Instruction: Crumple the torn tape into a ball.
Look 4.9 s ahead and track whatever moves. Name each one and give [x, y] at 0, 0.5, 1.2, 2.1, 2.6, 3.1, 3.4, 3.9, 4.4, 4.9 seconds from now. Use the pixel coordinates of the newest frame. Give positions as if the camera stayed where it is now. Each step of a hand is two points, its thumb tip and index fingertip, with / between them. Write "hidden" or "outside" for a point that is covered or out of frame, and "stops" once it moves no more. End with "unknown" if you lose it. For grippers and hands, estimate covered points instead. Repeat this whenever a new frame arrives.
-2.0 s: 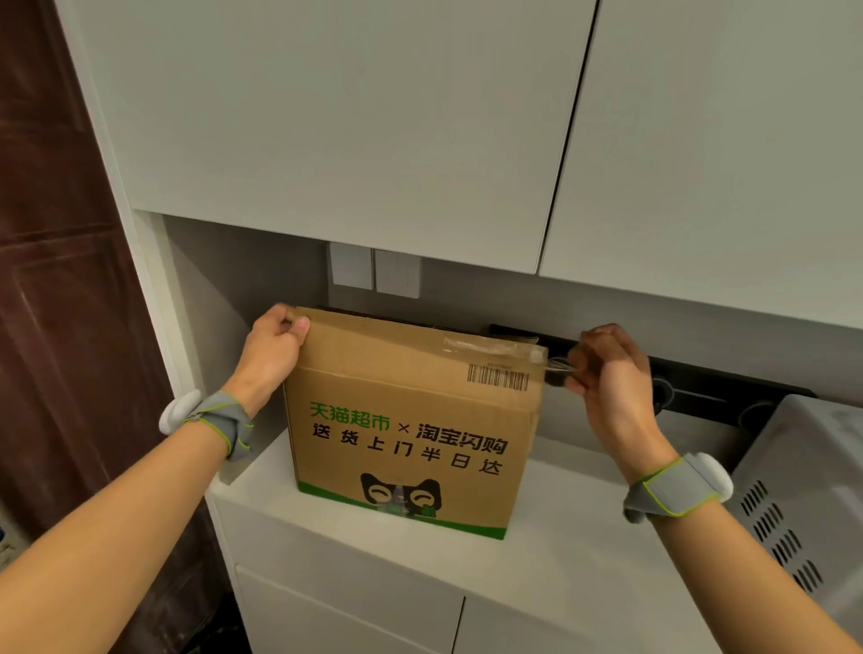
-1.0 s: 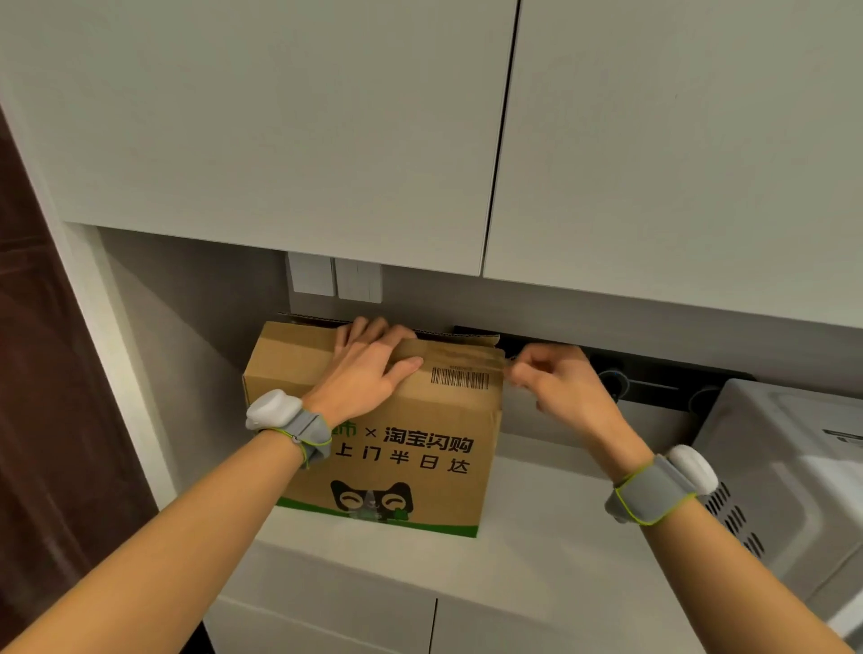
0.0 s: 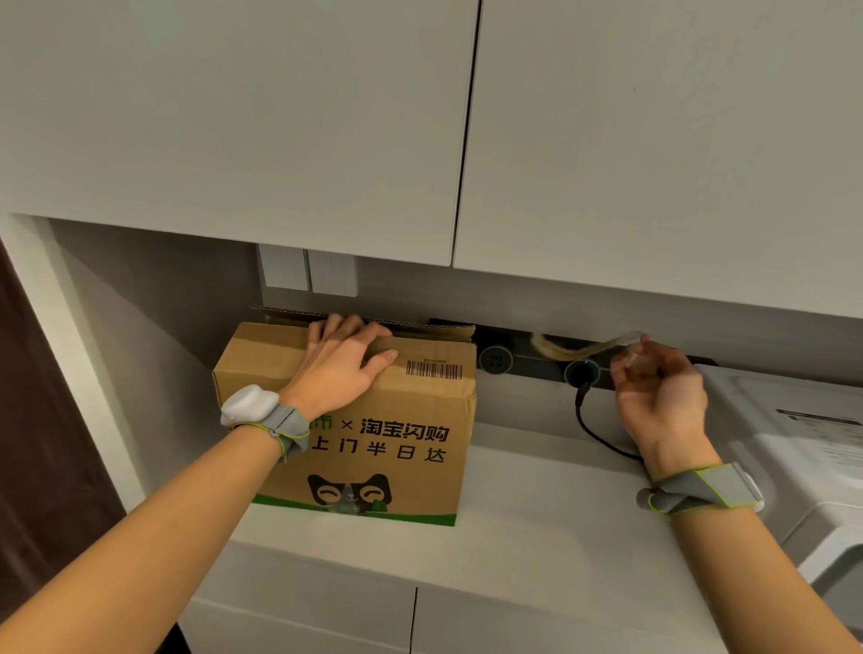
long strip of clear tape with brown residue: [587, 349] [503, 369] [475, 397] [468, 395] [489, 382] [486, 383] [440, 382] [449, 392] [477, 390] hidden
left hand: [392, 347]/[388, 331] [430, 366]/[443, 339] [463, 391]/[479, 356] [470, 374]/[468, 375] [465, 384]/[470, 378] [471, 379]/[464, 398] [430, 390]/[412, 395] [451, 387]/[433, 386] [455, 382]/[460, 378] [461, 390]/[455, 379]
right hand: [640, 347]/[643, 337] [538, 370]/[537, 353] [500, 389]/[490, 347] [474, 371]/[472, 360] [483, 385]/[476, 375] [474, 390]/[476, 371] [464, 385]/[458, 370] [448, 385]/[462, 383] [478, 388]/[461, 366] [421, 412]/[440, 347]

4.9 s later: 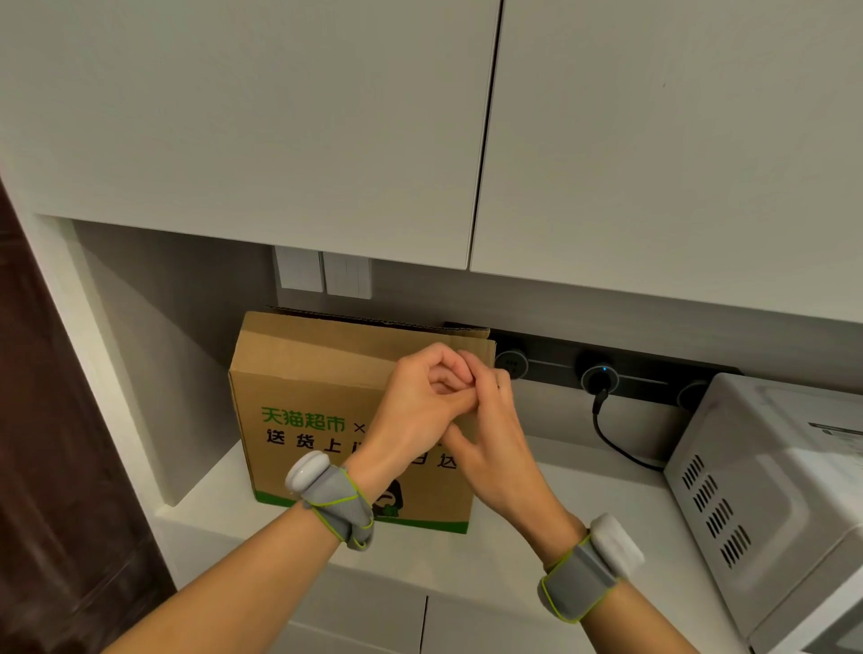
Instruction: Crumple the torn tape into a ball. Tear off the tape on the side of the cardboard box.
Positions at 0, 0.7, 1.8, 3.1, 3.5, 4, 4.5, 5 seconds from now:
brown printed cardboard box: [360, 419] [362, 423] [386, 437] stops
long strip of clear tape with brown residue: hidden hidden hidden hidden [506, 430] [510, 407] hidden hidden
left hand: [477, 396]/[471, 385] [496, 385]/[474, 334] [444, 431]/[447, 383] [442, 430]/[442, 388] [436, 433]/[438, 392] [441, 434]/[443, 395] [453, 430]/[454, 397] [459, 426]/[462, 391]
right hand: [436, 417]/[455, 352] [529, 381]/[503, 423] [487, 420]/[492, 390] [458, 426]/[467, 381] [468, 425]/[466, 396] [474, 404]/[471, 402] [486, 403]/[476, 405] [491, 409]/[483, 384]

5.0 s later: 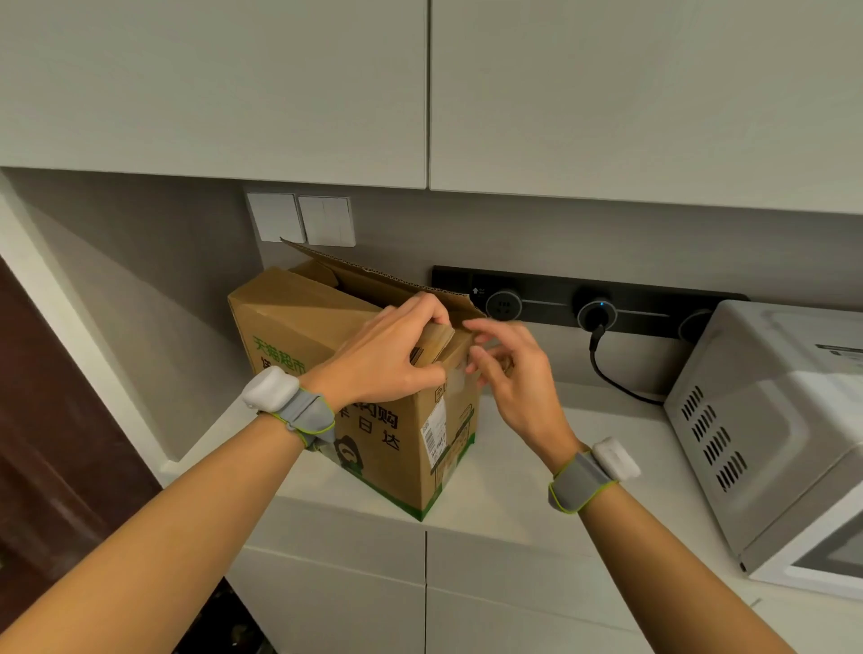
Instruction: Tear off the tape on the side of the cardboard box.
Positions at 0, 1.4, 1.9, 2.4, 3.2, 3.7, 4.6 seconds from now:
right hand: [477, 349]/[468, 324] [472, 351]/[470, 339] [473, 347]/[476, 344] [470, 353]/[462, 331] [464, 347]/[469, 338] [466, 346]/[467, 344] [474, 349]/[465, 333]

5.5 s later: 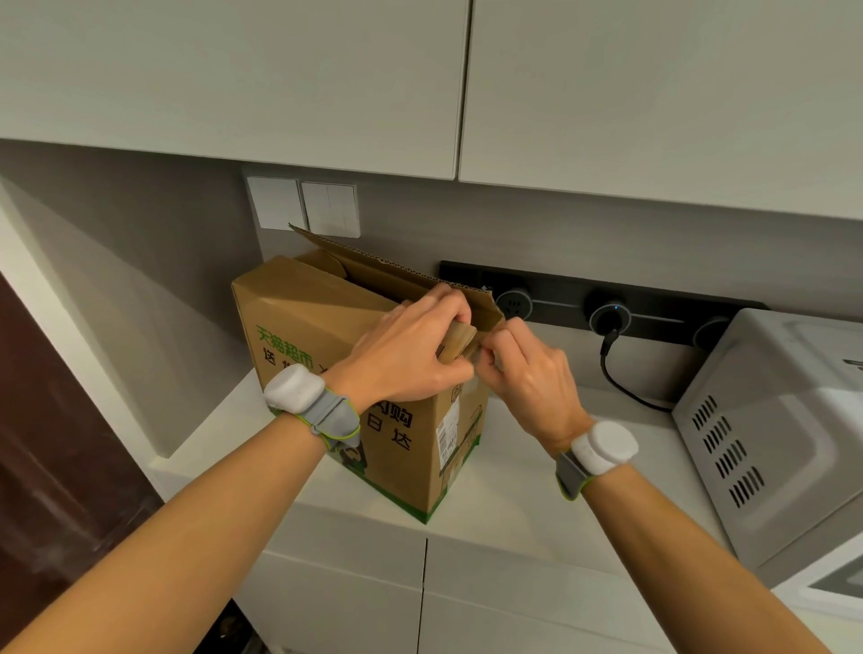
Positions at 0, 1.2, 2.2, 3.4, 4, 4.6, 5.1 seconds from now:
long strip of clear tape with brown residue: hidden hidden hidden [557, 438] hidden hidden [524, 374]
small piece of clear tape: [472, 369] [478, 366] [490, 369] [524, 415] [526, 360] [520, 355] [505, 384]
left hand: [467, 360]/[463, 329] [476, 352]/[468, 325] [474, 351]/[469, 324] [477, 344]/[471, 322] [522, 326]/[503, 320] [510, 337]/[516, 328] [507, 359]/[509, 354]
right hand: [489, 339]/[495, 347] [492, 348]/[492, 338] [492, 373]/[506, 343] [527, 424]/[527, 421] [546, 365]/[556, 386] [545, 326]/[543, 334] [569, 301]/[513, 300]

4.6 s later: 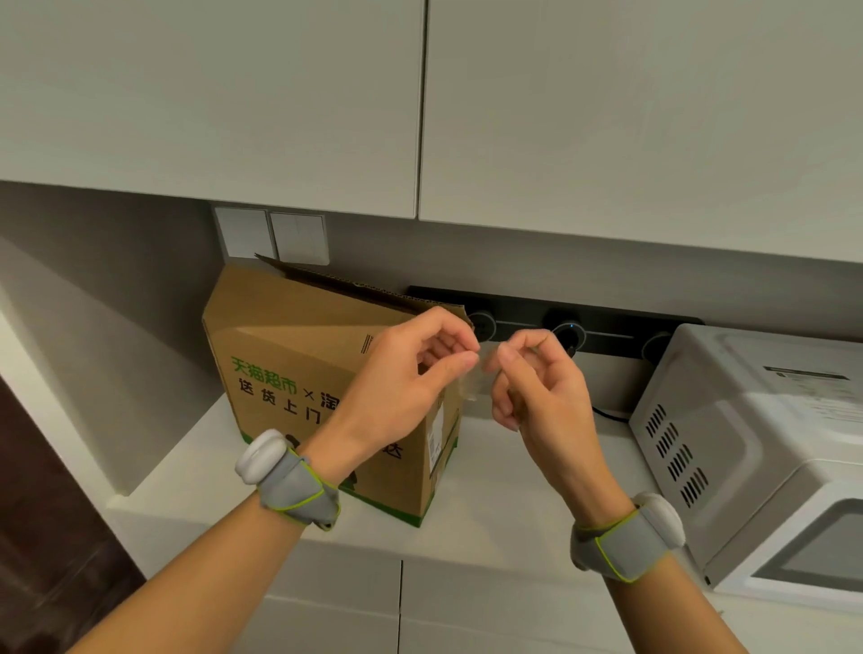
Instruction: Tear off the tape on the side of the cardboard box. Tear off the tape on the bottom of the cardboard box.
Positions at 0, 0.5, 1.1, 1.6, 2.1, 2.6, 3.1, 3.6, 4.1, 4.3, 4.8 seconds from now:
brown printed cardboard box: [340, 391] [340, 391] [340, 391] [348, 396] [435, 414] [468, 429] [362, 439] [300, 453] [334, 432] [329, 434] [325, 432]
long strip of clear tape with brown residue: hidden [486, 391] [478, 370] [495, 365] [456, 348] [464, 382] [466, 411] [430, 391] [418, 431] [414, 446] [404, 482]
small piece of clear tape: [480, 373] [468, 401] hidden hidden hidden hidden hidden hidden hidden hidden hidden
left hand: [471, 357]/[477, 348] [470, 378]/[471, 373] [363, 317]/[355, 300] [273, 300]/[229, 297] [352, 351]/[313, 348] [368, 328]/[368, 303] [326, 341]/[314, 354] [346, 412]/[336, 425] [389, 382]/[383, 369] [383, 388]/[388, 372] [372, 388]/[383, 378]
right hand: [502, 346]/[502, 353] [522, 323]/[473, 323] [481, 355]/[461, 330] [522, 324]/[477, 345] [432, 341]/[418, 318] [420, 368]/[432, 363] [407, 406]/[423, 372] [360, 461]/[379, 379] [411, 425]/[451, 376] [398, 443]/[429, 395] [373, 471]/[410, 429]

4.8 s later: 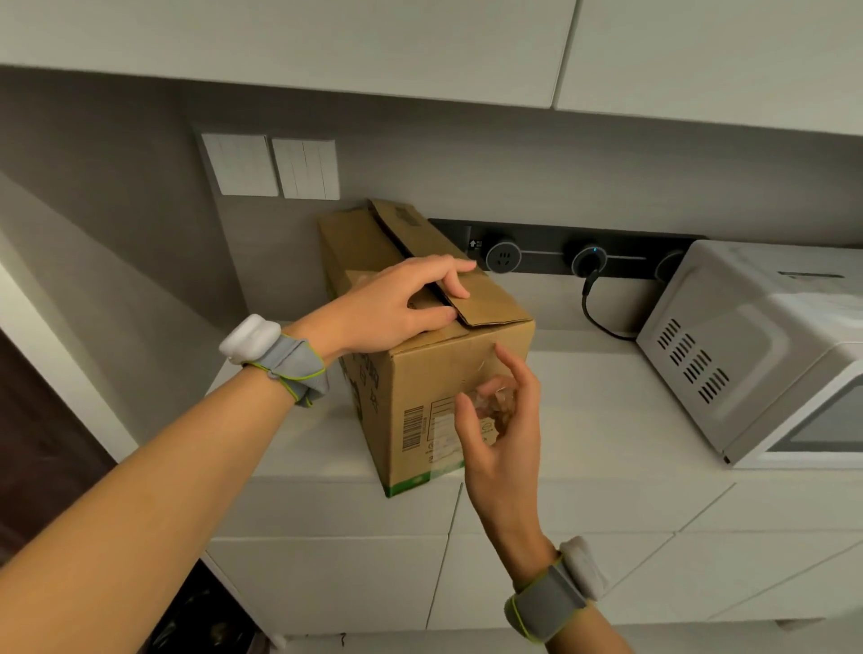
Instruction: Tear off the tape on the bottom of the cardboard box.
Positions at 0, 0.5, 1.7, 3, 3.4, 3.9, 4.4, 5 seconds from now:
right hand: [464, 394]/[498, 349] [473, 379]/[490, 362] [466, 352]/[458, 320] [459, 358]/[465, 342] [457, 366]/[466, 340] [461, 357]/[466, 341] [456, 363]/[469, 340] [469, 349]/[472, 345]

